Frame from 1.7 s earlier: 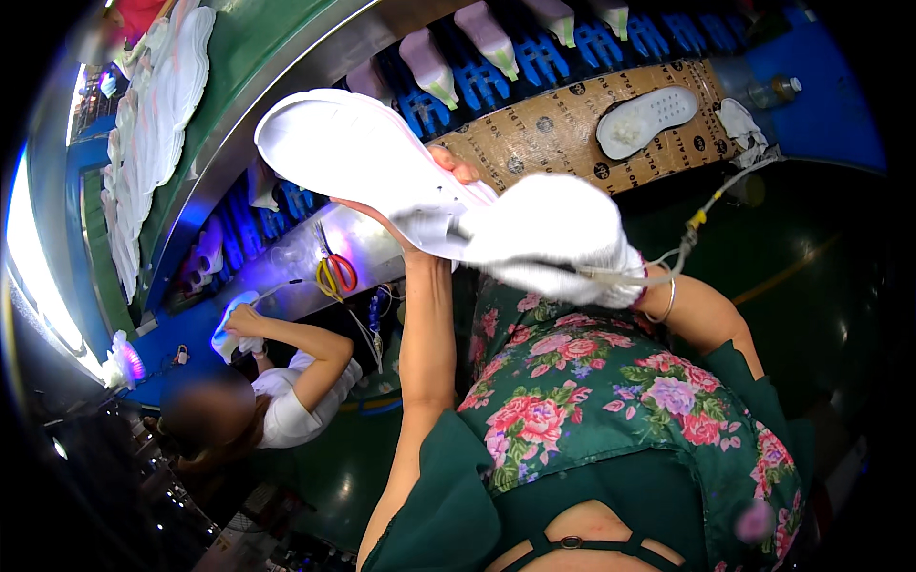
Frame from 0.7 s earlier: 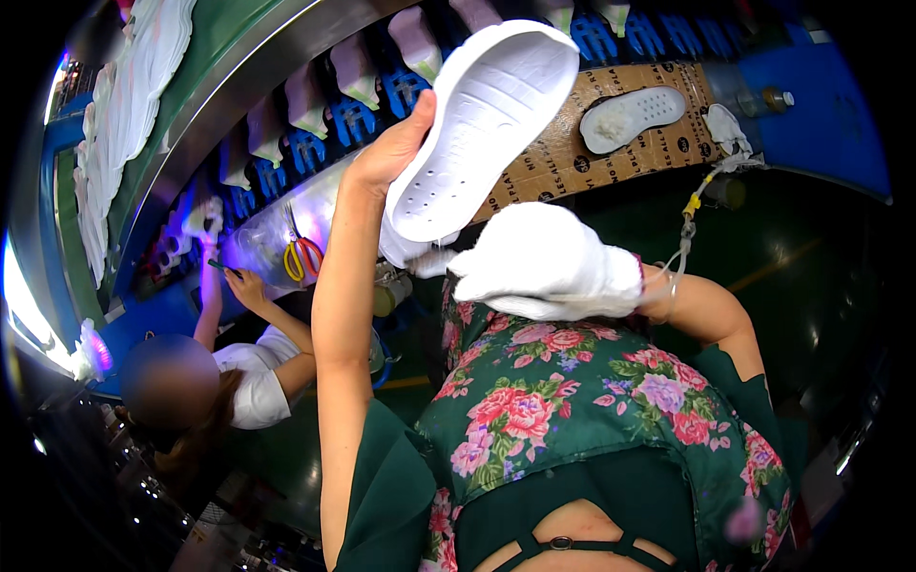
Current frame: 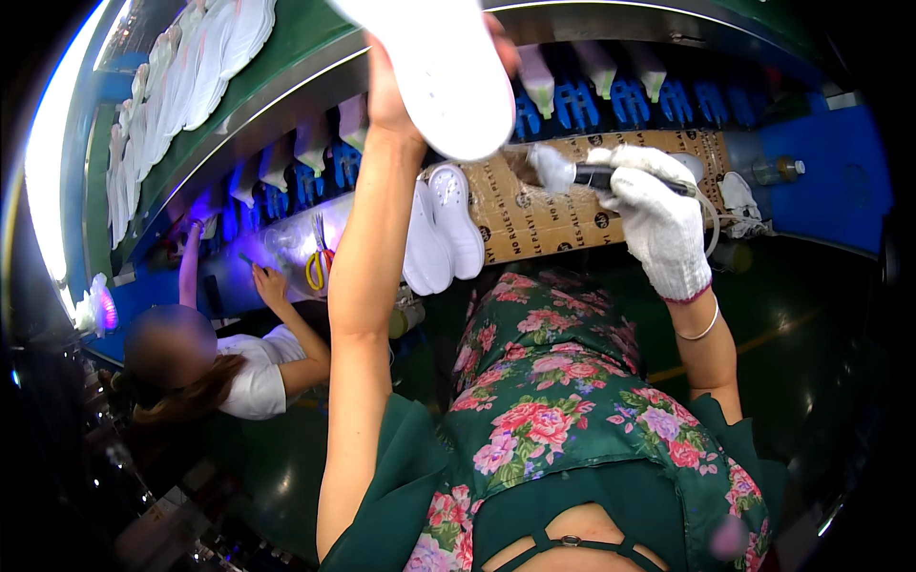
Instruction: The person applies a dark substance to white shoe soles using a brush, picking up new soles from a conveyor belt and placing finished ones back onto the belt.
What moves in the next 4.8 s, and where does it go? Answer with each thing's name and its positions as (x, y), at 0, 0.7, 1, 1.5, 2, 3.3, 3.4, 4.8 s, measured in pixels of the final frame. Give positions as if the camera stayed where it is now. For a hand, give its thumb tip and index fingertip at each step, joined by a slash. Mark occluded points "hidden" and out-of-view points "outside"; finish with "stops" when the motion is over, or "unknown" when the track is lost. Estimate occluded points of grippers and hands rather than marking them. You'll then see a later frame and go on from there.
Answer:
glue brush with hose: (587, 174) (533, 164) (530, 144) (513, 179) (540, 168) (527, 233) (524, 236) (540, 266)
white shoe sole: (437, 57) (479, 176) (520, 194) (516, 162) (506, 156) (569, 146) (575, 150) (536, 155)
left hand: (361, 26)/(477, 8) (409, 210)/(466, 158) (483, 208)/(527, 167) (480, 192)/(534, 156) (440, 174)/(509, 133) (406, 143)/(539, 115) (406, 142)/(541, 114) (442, 170)/(531, 155)
right hand: (620, 180)/(610, 156) (555, 190)/(549, 157) (551, 217)/(552, 180) (535, 238)/(534, 202) (552, 236)/(550, 188) (540, 273)/(532, 256) (538, 276)/(528, 260) (559, 281)/(558, 266)

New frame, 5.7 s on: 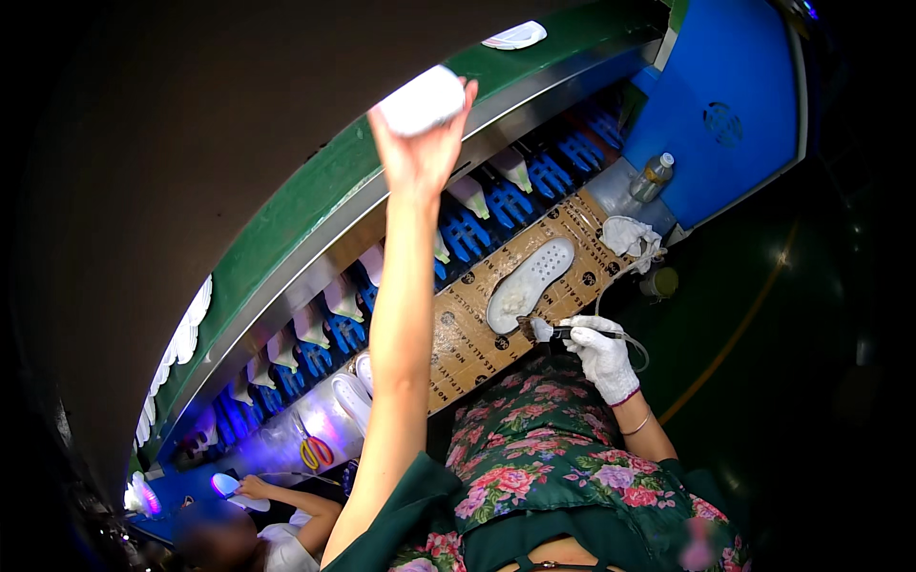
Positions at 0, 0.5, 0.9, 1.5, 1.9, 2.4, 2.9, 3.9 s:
glue brush with hose: (560, 332) (525, 337) (479, 344) (392, 400) (385, 408) (382, 375) (374, 417) (384, 439)
white shoe sole: (422, 102) (422, 78) (422, 78) (422, 78) hidden hidden hidden hidden
white shoe sole: hidden (191, 331) (204, 282) (407, 437) (402, 424) (417, 388) (374, 391) (326, 385)
left hand: (371, 112)/(448, 82) (285, 282)/(267, 257) (212, 307)/(201, 298) (358, 385)/(375, 373) (366, 414)/(434, 385) (377, 394)/(412, 352) (337, 404)/(375, 356) (289, 394)/(347, 363)
right hand: (577, 333)/(574, 322) (537, 333)/(532, 323) (491, 338)/(486, 326) (410, 404)/(397, 389) (405, 412)/(394, 397) (415, 402)/(388, 394) (399, 422)/(381, 416) (408, 452)/(385, 449)

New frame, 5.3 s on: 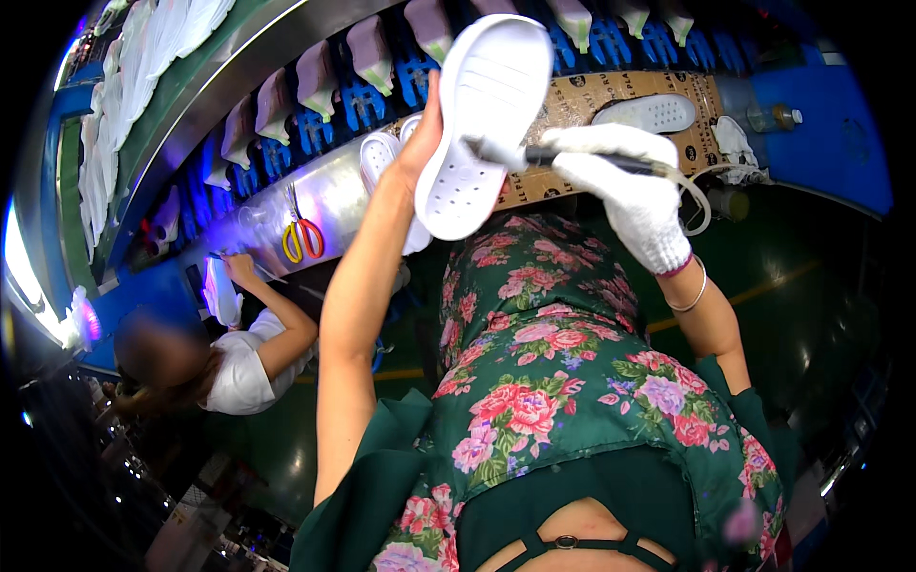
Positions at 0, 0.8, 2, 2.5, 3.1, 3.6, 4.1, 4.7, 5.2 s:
glue brush with hose: (540, 154) (538, 164) (520, 117) (488, 169) (494, 206) (490, 248) (496, 222) (606, 96) (716, 180)
white shoe sole: (481, 129) (485, 137) (466, 113) (469, 96) (454, 83) (496, 88) (556, 111) (533, 100) outside
left hand: (437, 80)/(510, 106) (407, 176)/(463, 114) (421, 125)/(482, 89) (395, 126)/(497, 75) (364, 118)/(463, 56) (355, 127)/(510, 85) (359, 99)/(532, 81) (439, 72)/(526, 74) outside
right hand: (561, 171)/(555, 145) (553, 199)/(555, 174) (539, 176)/(535, 140) (510, 215)/(502, 179) (513, 246)/(501, 224) (517, 265)/(509, 248) (512, 260)/(506, 241) (622, 131)/(624, 106) (724, 198)/(730, 180)

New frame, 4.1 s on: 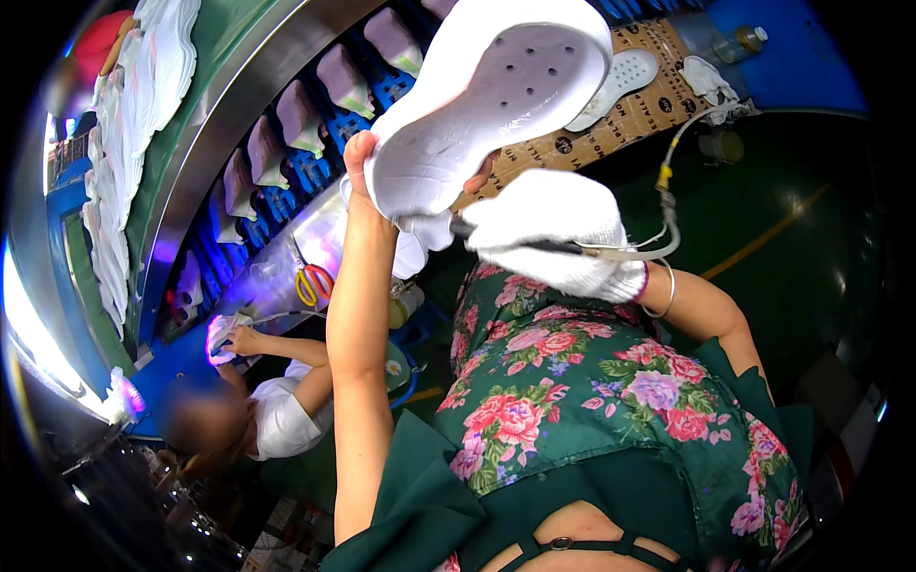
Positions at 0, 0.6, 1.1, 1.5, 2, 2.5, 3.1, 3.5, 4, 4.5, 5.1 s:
glue brush with hose: (462, 226) (534, 73) (687, 123) (637, 130) (556, 133) (476, 162) (367, 192) (370, 202) (374, 213) (378, 273) (379, 258)
white shoe sole: (472, 107) (476, 99) outside hidden hidden hidden hidden hidden hidden hidden hidden
white shoe sole: hidden hidden hidden (176, 1) (170, 68) (355, 262) (391, 229) (416, 211) (365, 222) (305, 208) (298, 182)
left hand: (307, 149)/(454, 84) (384, 99)/(470, 75) outside outside (177, 115)/(162, 111) (299, 204)/(293, 182) (344, 228)/(402, 169) (360, 208)/(414, 158) (311, 233)/(381, 167) (267, 243)/(361, 169) (251, 195)/(341, 133)
right hand: (489, 259)/(475, 242) (563, 102)/(554, 77) (701, 140)/(702, 119) (651, 136)/(648, 123) (578, 125)/(571, 115) (507, 157)/(492, 133) (400, 204)/(381, 181) (423, 227)/(387, 215) (416, 243)/(388, 232) (412, 298)/(385, 299) (414, 289)/(382, 282)

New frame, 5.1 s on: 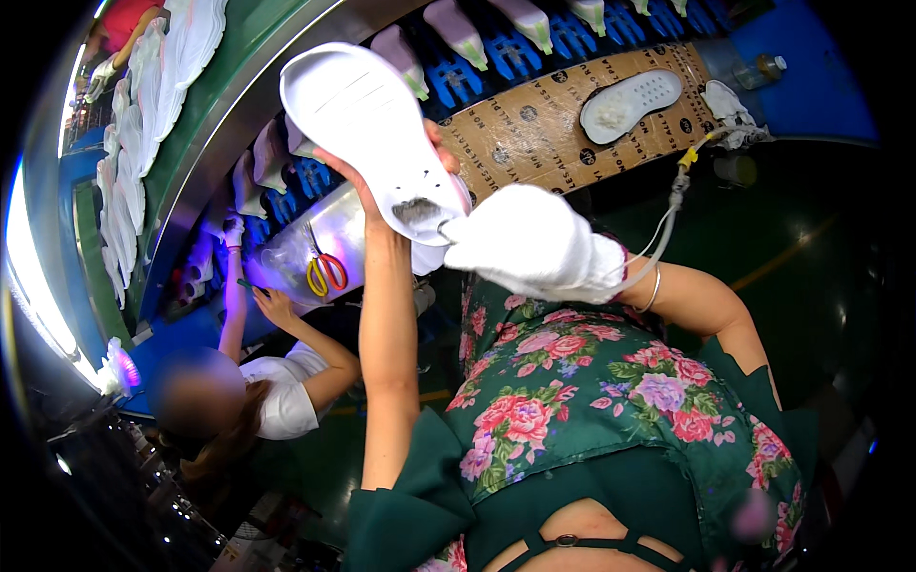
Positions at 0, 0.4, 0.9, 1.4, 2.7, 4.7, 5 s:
glue brush with hose: (445, 229) (448, 248) (467, 222) (465, 63) (438, 129) (468, 222) (466, 224)
white shoe sole: (375, 143) (432, 142) (444, 107) (286, 71) (441, 121) (491, 95) (497, 105)
left hand: (304, 159)/(407, 109) (354, 109)/(457, 105) (371, 63)/(472, 69) (223, 128)/(276, 50) (401, 159)/(467, 106) (334, 113)/(467, 52) (332, 116)/(467, 59)
right hand: (474, 263)/(450, 250) (477, 274)/(453, 267) (498, 228)/(485, 214) (513, 62)/(489, 43) (488, 183)/(471, 137) (495, 260)/(476, 247) (494, 261)/(479, 248)

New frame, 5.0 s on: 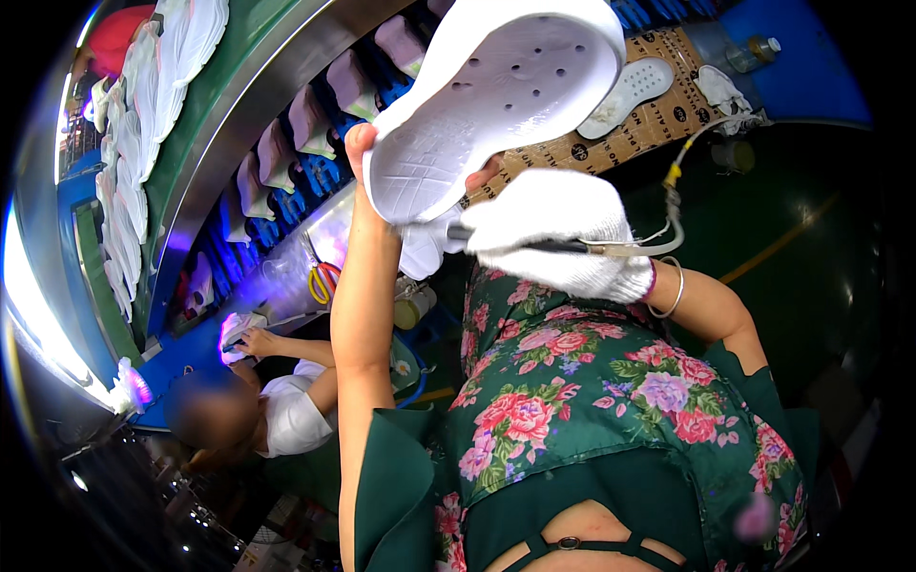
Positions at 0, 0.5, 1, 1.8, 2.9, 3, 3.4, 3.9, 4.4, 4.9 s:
glue brush with hose: (459, 232) (460, 227) (573, 53) (664, 159) (542, 164) (540, 167) (555, 165) (591, 159) (545, 166) (518, 155)
white shoe sole: (479, 114) (441, 93) (500, 128) outside hidden hidden hidden hidden hidden hidden
white shoe sole: hidden hidden hidden (175, 64) (175, 64) (175, 64) (175, 64) (175, 64) (175, 64) (196, 46)
left hand: (318, 133)/(451, 63) (333, 118)/(461, 74) (425, 159)/(497, 122) (351, 96)/outside (206, 94)/(195, 95) (204, 95)/(196, 96) outside unknown
right hand: (489, 268)/(473, 256) (485, 254)/(478, 233) (590, 103)/(588, 86) (680, 167)/(680, 152) (562, 163)/(555, 151) (560, 165)/(554, 153) (573, 166)/(568, 154) (609, 161)/(607, 150) (562, 166)/(559, 154) (539, 150)/(532, 138)

